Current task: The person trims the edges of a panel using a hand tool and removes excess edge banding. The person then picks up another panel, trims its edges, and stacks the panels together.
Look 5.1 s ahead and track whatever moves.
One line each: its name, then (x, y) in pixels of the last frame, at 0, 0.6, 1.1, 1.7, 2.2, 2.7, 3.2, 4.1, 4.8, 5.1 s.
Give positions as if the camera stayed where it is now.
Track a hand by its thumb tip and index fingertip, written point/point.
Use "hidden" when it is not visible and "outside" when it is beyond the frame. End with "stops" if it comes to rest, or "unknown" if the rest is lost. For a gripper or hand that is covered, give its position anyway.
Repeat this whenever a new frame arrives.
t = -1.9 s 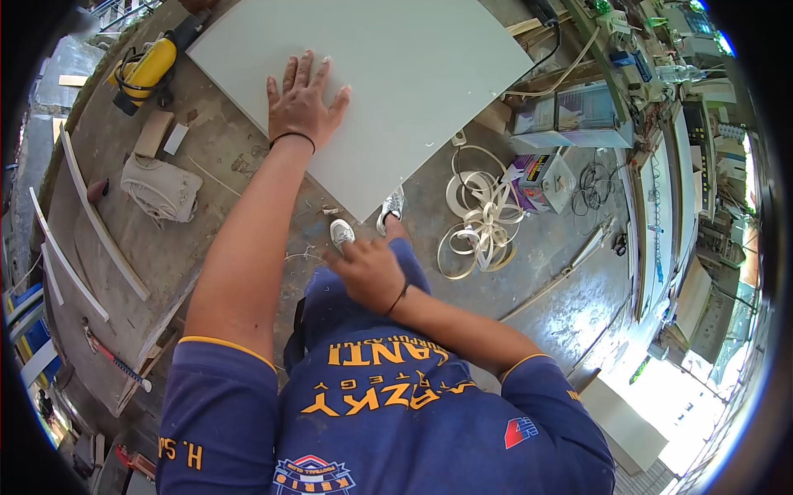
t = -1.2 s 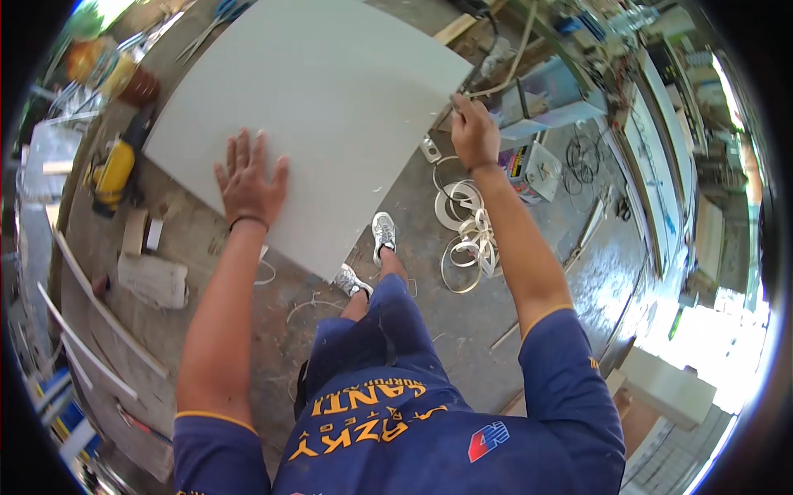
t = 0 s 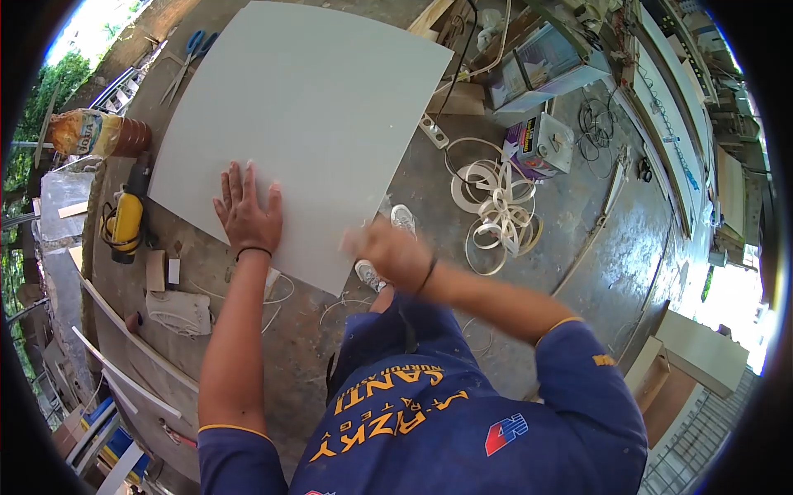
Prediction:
small metal scraper blade: (372, 199) (320, 320) (330, 313) (324, 301) (455, 58) (390, 158) (445, 159) (443, 63) (351, 311) (459, 209)
left hand: (273, 187)/(248, 162) (273, 186)/(247, 163) (273, 186)/(247, 163) (271, 184)/(246, 161) (271, 186)/(246, 162) (271, 185)/(245, 161) (358, 259)/(348, 225) (301, 227)/(267, 196) (338, 249)/(316, 219) (341, 288)/(338, 290)
right hand: (368, 251)/(352, 240) (345, 323)/(323, 314) (360, 291)/(337, 287) (348, 303)/(330, 294) (458, 65)/(452, 53) (400, 172)/(384, 156) (435, 172)/(435, 162) (445, 73)/(439, 64) (380, 309)/(368, 304) (453, 204)/(449, 202)

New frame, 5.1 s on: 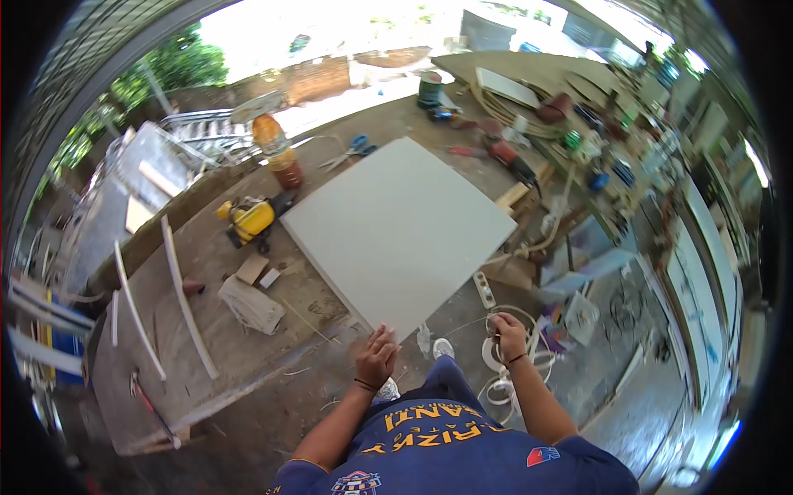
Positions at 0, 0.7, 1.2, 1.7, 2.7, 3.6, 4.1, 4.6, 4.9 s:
white square panel: (399, 231) (406, 224) (451, 165) (370, 223) (392, 259) (402, 254) stops
small metal scraper blade: (492, 325) (506, 231) hidden hidden (506, 234) (429, 222) (424, 215) stops
small white edge trimmer block: (269, 277) (269, 277) (269, 277) (269, 277) (269, 277) (273, 272) (275, 269) (486, 241) (533, 232)
left hand: (396, 349)/(393, 348) (410, 356)/(395, 349) (482, 320)/(462, 313) (354, 226)/(353, 222) (346, 314)/(345, 327) (275, 278)/(273, 266) (282, 275)/(276, 268) (446, 262)/(434, 234) (376, 260)/(361, 241)
right hand: (489, 320)/(487, 319) (504, 229)/(504, 230) (577, 158)/(578, 162) (551, 243)/(542, 242) (506, 237)/(506, 239) (436, 214)/(436, 200) (461, 255)/(459, 250) (491, 237)/(488, 231) (541, 226)/(539, 226)

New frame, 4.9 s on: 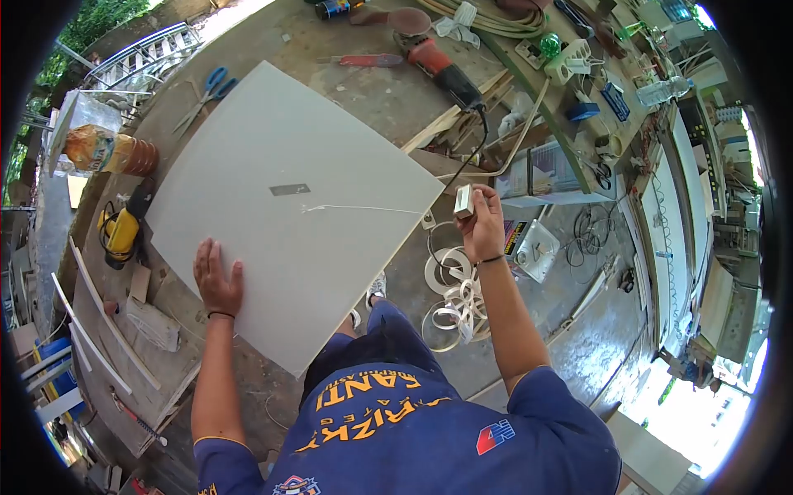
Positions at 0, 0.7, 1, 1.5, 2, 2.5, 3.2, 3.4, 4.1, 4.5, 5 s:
small white edge trimmer block: (463, 202) (457, 183) (459, 175) (461, 177) (456, 188) (410, 252) (387, 272) (372, 292) (292, 379) (381, 380) (435, 220)
thin curled edge banding strip: hidden hidden hidden hidden hidden hidden hidden hidden (254, 285) (211, 298) (196, 349)
right hand: (478, 193)/(475, 189) (458, 183)/(456, 180) (453, 180)/(458, 169) (454, 179)/(462, 172) (446, 193)/(454, 186) (391, 261)/(406, 250) (367, 286)/(381, 274) (351, 308)/(366, 295) (284, 390)/(293, 374) (364, 390)/(376, 377) (430, 241)/(442, 222)

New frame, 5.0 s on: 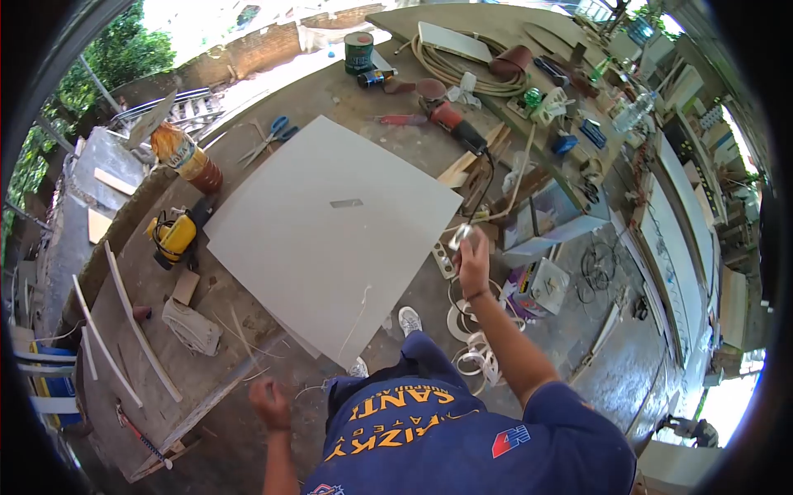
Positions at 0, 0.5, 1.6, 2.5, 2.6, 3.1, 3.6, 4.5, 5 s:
small metal scraper blade: (346, 203) (342, 202) (438, 250) (441, 223) (466, 194) (468, 184) (441, 224) (461, 187) (448, 208)
small white edge trimmer block: (462, 236) (422, 128) stops
thin curled edge banding strip: (245, 340) (311, 452) hidden hidden hidden hidden hidden hidden hidden
left hand: (274, 384)/(272, 383) (356, 378)/(327, 367) (352, 239)/(321, 231) unknown
right hand: (463, 239)/(470, 228) (352, 203)/(350, 193) (444, 255)/(445, 252) (450, 230)/(449, 228) (464, 202)/(466, 201) (472, 199)/(473, 199) (451, 230)/(451, 229) (466, 203)/(464, 202) (457, 215)/(459, 213)

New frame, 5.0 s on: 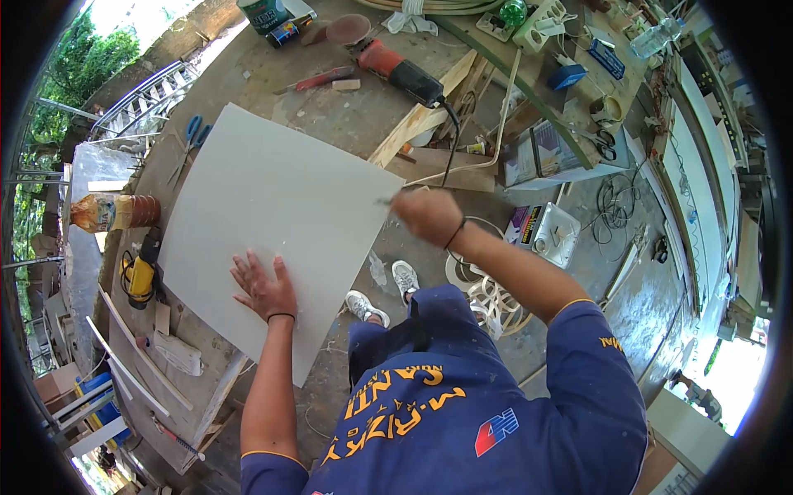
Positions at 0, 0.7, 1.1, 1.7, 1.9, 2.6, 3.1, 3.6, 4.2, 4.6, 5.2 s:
small metal scraper blade: (383, 202) (395, 184) (408, 159) (392, 185) (388, 205) (464, 192) (502, 233) (453, 217) (383, 206) (387, 195) (391, 181)
right hand: (397, 209)/(400, 205) (412, 191)/(414, 190) (415, 179)/(417, 179) (405, 192)/(408, 192) (398, 212)/(400, 210) (460, 202)/(462, 194) (504, 233)/(501, 225) (450, 216)/(453, 206) (388, 218)/(378, 201) (305, 393)/(296, 387) (397, 195)/(390, 179)

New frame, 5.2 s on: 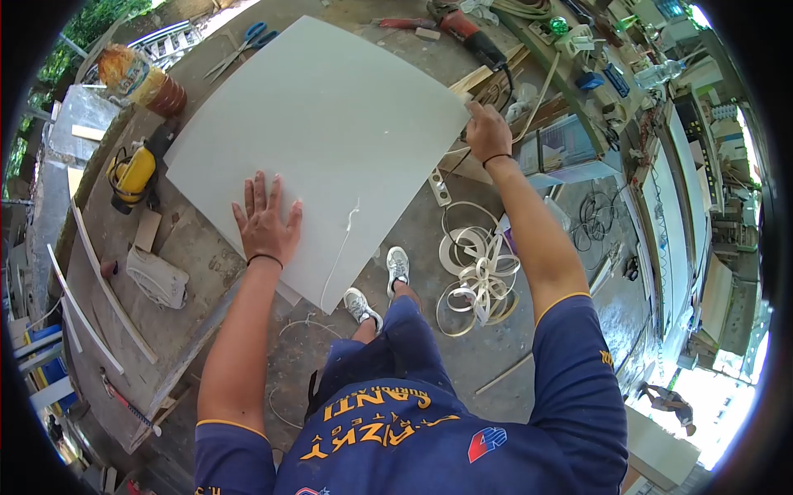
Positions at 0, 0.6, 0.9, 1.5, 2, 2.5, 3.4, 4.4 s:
small metal scraper blade: (470, 109) (461, 118) (456, 123) hidden hidden hidden hidden (467, 109)
right hand: (472, 122)/(468, 107) (347, 310)/(343, 303) (464, 131)/(455, 115) (389, 245)/(377, 231) (361, 284)/(344, 270) (326, 339)/(319, 334) (372, 276)/(360, 261) (473, 118)/(466, 106)

